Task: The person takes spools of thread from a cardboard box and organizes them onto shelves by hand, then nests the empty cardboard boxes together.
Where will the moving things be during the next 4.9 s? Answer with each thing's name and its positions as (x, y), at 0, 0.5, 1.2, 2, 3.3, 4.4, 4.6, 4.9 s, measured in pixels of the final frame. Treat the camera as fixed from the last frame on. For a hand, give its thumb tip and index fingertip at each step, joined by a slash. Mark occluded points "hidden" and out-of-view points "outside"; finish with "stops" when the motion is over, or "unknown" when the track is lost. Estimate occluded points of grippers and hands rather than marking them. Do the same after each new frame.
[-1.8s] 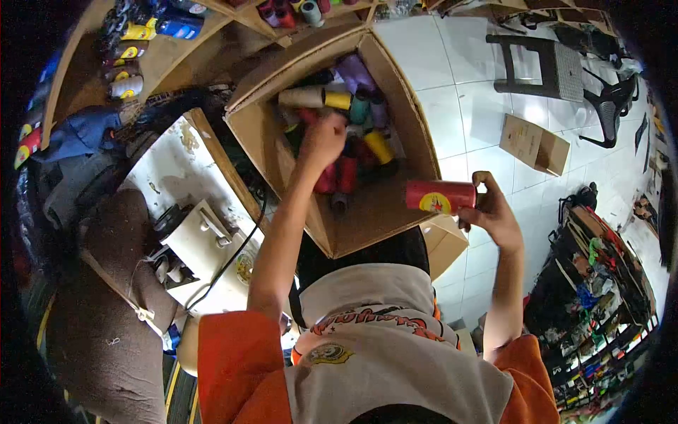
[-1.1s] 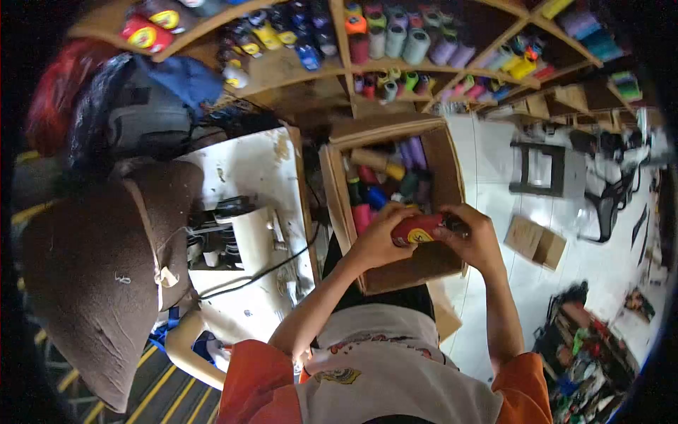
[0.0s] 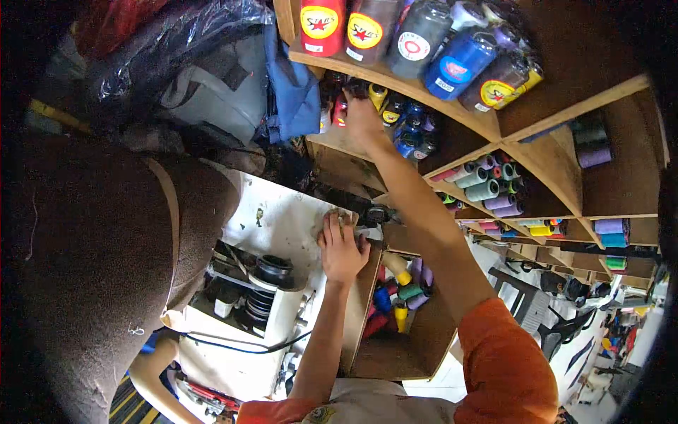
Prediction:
royal blue thread spool: (382, 299) (382, 299) (382, 287) (507, 355) (569, 108) stops
pink thread spool: (363, 314) (363, 314) (361, 304) (428, 367) (453, 361) (579, 124) stops
left hand: (362, 239)/(346, 218) (356, 235)/(349, 222) (361, 310)/(357, 297) (414, 366)/(415, 340) (443, 366)/(431, 347) (423, 333)/(410, 323) (401, 340)/(391, 334) (400, 325)/(390, 326)
right hand: (347, 112)/(346, 93) (415, 291)/(411, 290) (376, 303)/(388, 293) (500, 378)/(516, 350) (575, 115)/(590, 104) (566, 130)/(574, 127) (578, 211)/(585, 199) (494, 311)/(498, 297)

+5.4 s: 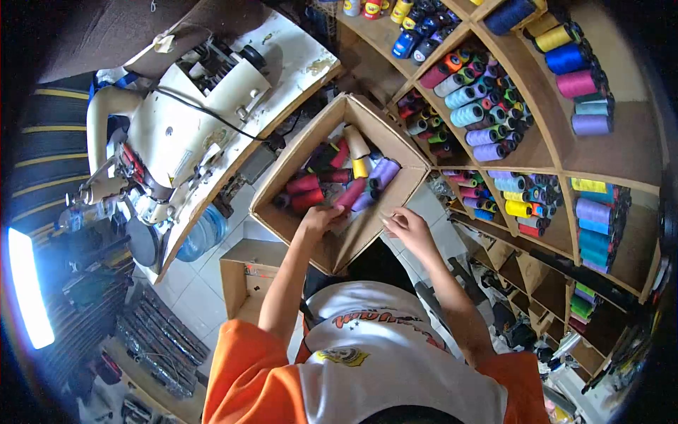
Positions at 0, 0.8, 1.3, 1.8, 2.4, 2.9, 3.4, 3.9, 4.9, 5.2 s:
maroon thread spool: (349, 196) (466, 209) (590, 104) (581, 104) (582, 103) (582, 103) (582, 103) (582, 103) (582, 103) hidden
red thread spool: (306, 199) (337, 193) (436, 223) (401, 233) (454, 178) (592, 136) (592, 136) (596, 138) (590, 137) (590, 137)
pink thread spool: (303, 184) (326, 182) (438, 185) (400, 198) (409, 197) (418, 197) (375, 199) (356, 204) (588, 120) (586, 114)
left hand: (341, 207)/(341, 208) (345, 203)/(327, 180) (447, 232)/(442, 189) (412, 240)/(406, 200) (464, 188)/(443, 146) (433, 198)/(429, 177) (388, 198)/(386, 177) (367, 204)/(363, 179) (588, 135)/(593, 107) (585, 129)/(589, 102)
right hand: (386, 222)/(389, 212) (470, 212)/(477, 205) (592, 102)/(607, 113) (590, 100)/(609, 106) (440, 222)/(458, 182) (580, 136)/(597, 144) (583, 144)/(573, 143) (579, 138)/(573, 139) (586, 195)/(597, 182) (572, 211)/(578, 201)

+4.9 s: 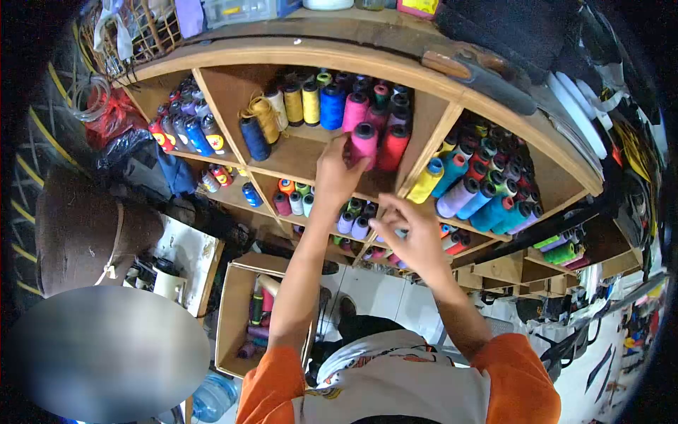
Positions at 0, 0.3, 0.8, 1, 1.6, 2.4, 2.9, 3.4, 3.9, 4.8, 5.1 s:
cream thread spool: (269, 284) (269, 284) (269, 284) (269, 284) (269, 287) (305, 178) (290, 118) stops
dark purple thread spool: hidden hidden hidden hidden hidden hidden hidden (257, 272) (312, 157) (315, 116) (315, 116)
dark green thread spool: hidden hidden hidden (235, 315) (253, 312) (269, 308) (259, 319) (247, 291) (262, 285) (261, 284) (270, 254)
left hand: (366, 160)/(351, 134) (373, 152)/(359, 127) (319, 214)/(309, 203) (267, 321)/(261, 316) (252, 319)/(240, 313) (276, 314)/(257, 309) (271, 323)/(259, 316) (244, 290)/(249, 268) (263, 286)/(268, 254) (265, 280)/(265, 269) (250, 268)/(262, 234)
right hand: (374, 225)/(384, 200) (399, 238)/(402, 222) (332, 269)/(331, 263) (285, 310)/(282, 304) (268, 297)/(278, 290) (293, 198)/(307, 170) (280, 132)/(296, 112) (270, 283)/(269, 254) (311, 159)/(332, 144) (277, 221)/(276, 199) (284, 265)/(285, 229)

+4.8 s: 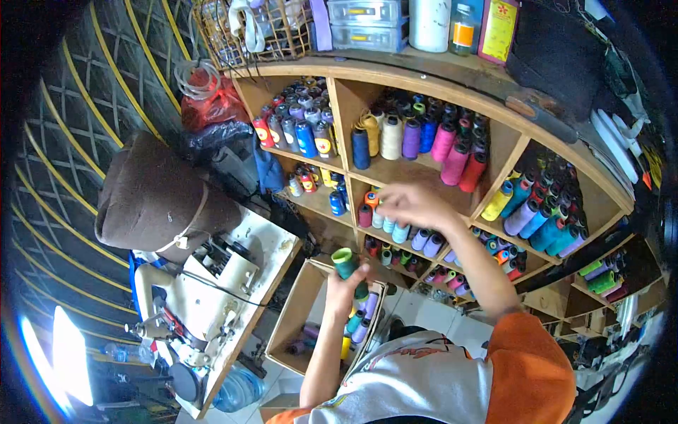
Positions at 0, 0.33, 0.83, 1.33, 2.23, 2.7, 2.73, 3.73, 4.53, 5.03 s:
dark green thread spool: (351, 272) (371, 242) (429, 145) (429, 143) (429, 143) (429, 143) (429, 143) (429, 143) (429, 143) hidden
lavender thread spool: hidden hidden hidden hidden hidden (358, 287) (364, 284) (437, 156) stops
teal green thread spool: hidden hidden hidden hidden hidden (337, 283) (341, 278) (374, 272) (418, 150) (419, 153)
left hand: (361, 266)/(359, 258) (359, 247)/(366, 225) (347, 292)/(333, 282) (334, 321)/(334, 319) (362, 326)/(352, 310) (350, 281)/(333, 267) (355, 276)/(337, 260) (369, 252)/(366, 243) (429, 153)/(414, 134) (406, 191)/(399, 179)
right hand: (385, 213)/(384, 196) (389, 248)/(392, 220) (427, 145)/(429, 128) (415, 135)/(420, 117) (395, 300)/(391, 288) (365, 288)/(363, 265) (362, 285)/(361, 262) (432, 152)/(442, 133) (471, 234)/(478, 221) (437, 255)/(436, 247)

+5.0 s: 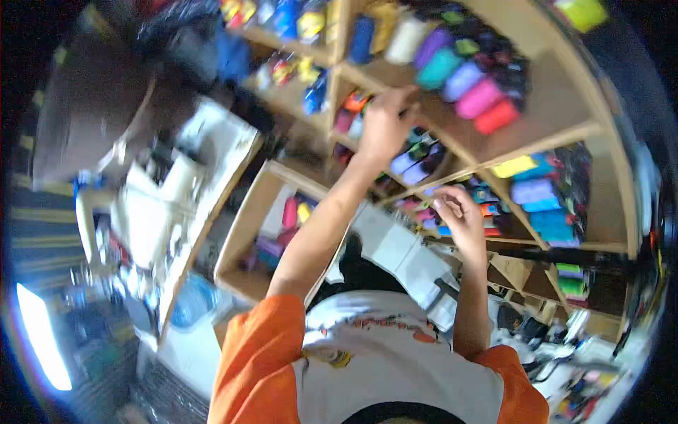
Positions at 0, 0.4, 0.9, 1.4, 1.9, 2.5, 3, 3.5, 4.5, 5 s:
pink thread spool: (289, 213) (289, 213) (289, 213) (284, 214) (281, 207) (376, 126) (391, 46) stops
yellow thread spool: (303, 216) (303, 216) (307, 217) (300, 233) (305, 237) (320, 201) (306, 222) (333, 223) (415, 56) (414, 58)
lavender thread spool: (268, 246) (268, 246) (268, 246) (262, 243) (258, 252) (272, 244) (269, 265) (285, 261) (301, 262) (373, 208)
turquoise thread spool: (270, 260) (270, 260) (266, 258) (272, 254) (285, 247) (307, 237) (300, 256) (315, 253) (329, 258) (347, 202)
left hand: (416, 109)/(410, 91) (292, 274)/(290, 268) (270, 258)/(269, 267) (276, 233)/(273, 241) (251, 263)/(266, 228) (256, 265)/(299, 204) (259, 284)/(287, 226) (274, 280)/(301, 218) (296, 285)/(330, 217) (359, 214)/(359, 187)
right hand: (436, 203)/(436, 192) (289, 228)/(299, 218) (284, 225)/(296, 203) (275, 226)/(290, 207) (280, 224)/(275, 203) (375, 149)/(372, 118) (378, 58)/(404, 43) (322, 220)/(316, 189) (422, 52)/(443, 34) (373, 238)/(380, 198)

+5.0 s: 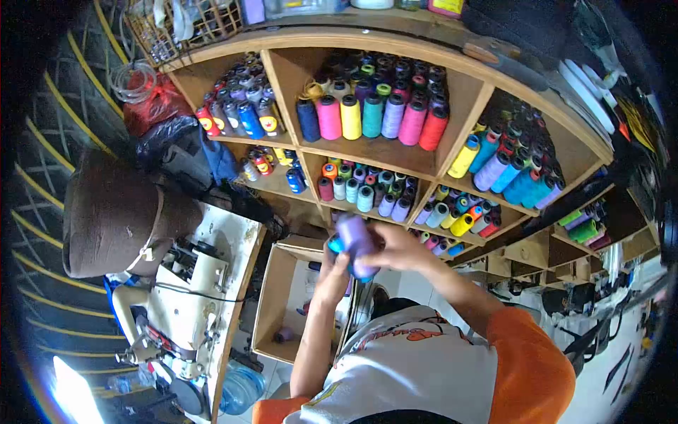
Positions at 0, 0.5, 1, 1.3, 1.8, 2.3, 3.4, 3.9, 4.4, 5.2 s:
lavender thread spool: (358, 244) (426, 145) (432, 144) stops
turquoise thread spool: (338, 247) (384, 146) (407, 139) stops
maroon thread spool: hidden hidden hidden hidden (305, 300) (316, 301) (335, 163) (388, 129) stops
lavender thread spool: hidden hidden hidden hidden hidden (324, 280) (353, 261) (390, 245) (387, 214) (365, 127)
lavender thread spool: hidden hidden hidden hidden hidden (335, 276) (374, 265) (407, 252) (407, 226) (408, 231)
left hand: (345, 250)/(343, 232) (399, 148)/(384, 125) (418, 152)/(400, 127) (418, 154)/(401, 130) (279, 302)/(276, 298) (311, 306)/(309, 299) (341, 166)/(317, 142) (389, 146)/(376, 123) (379, 216)/(371, 206) (363, 154)/(347, 142)
right hand: (362, 265)/(361, 235) (422, 163)/(437, 158) (433, 167)/(440, 165) (429, 192)/(431, 188) (322, 286)/(321, 278) (326, 283)/(345, 270) (358, 261)/(354, 255) (394, 244)/(391, 236) (392, 223)/(398, 203) (402, 222)/(408, 211)

